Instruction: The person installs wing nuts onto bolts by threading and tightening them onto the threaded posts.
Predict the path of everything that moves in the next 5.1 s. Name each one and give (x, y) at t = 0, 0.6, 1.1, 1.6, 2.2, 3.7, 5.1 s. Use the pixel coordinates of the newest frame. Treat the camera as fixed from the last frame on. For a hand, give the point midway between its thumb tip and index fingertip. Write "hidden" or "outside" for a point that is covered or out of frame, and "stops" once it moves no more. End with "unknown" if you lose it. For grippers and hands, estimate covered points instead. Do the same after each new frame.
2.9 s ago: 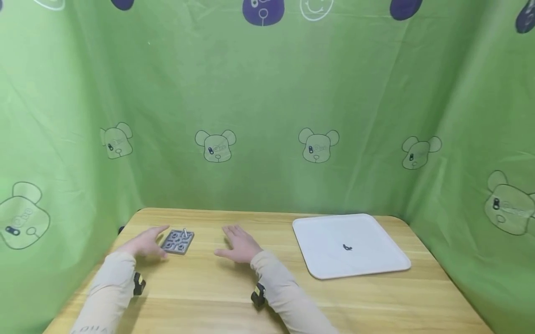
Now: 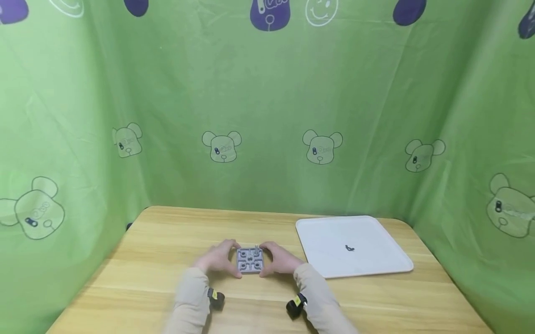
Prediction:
gray square base plate with bolt: (250, 260) (264, 263) (264, 263) (265, 263) (265, 263) (265, 262) hidden
black wing nut: (349, 249) (349, 249) (349, 249) (349, 249) (350, 248) (350, 230) (282, 236)
left hand: (255, 260) (268, 262) stops
right hand: (273, 258) (286, 262) (307, 239) (357, 224) (368, 241) (366, 228) (297, 233)

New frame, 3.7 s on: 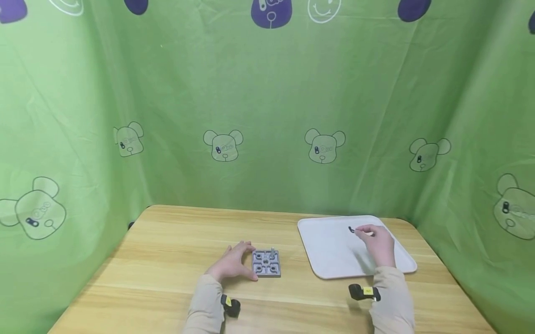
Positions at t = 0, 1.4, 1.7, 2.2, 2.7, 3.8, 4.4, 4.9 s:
black wing nut: (353, 230) (283, 236) (275, 241) (272, 247) stops
right hand: (369, 229) (299, 233) (292, 239) (288, 244) stops

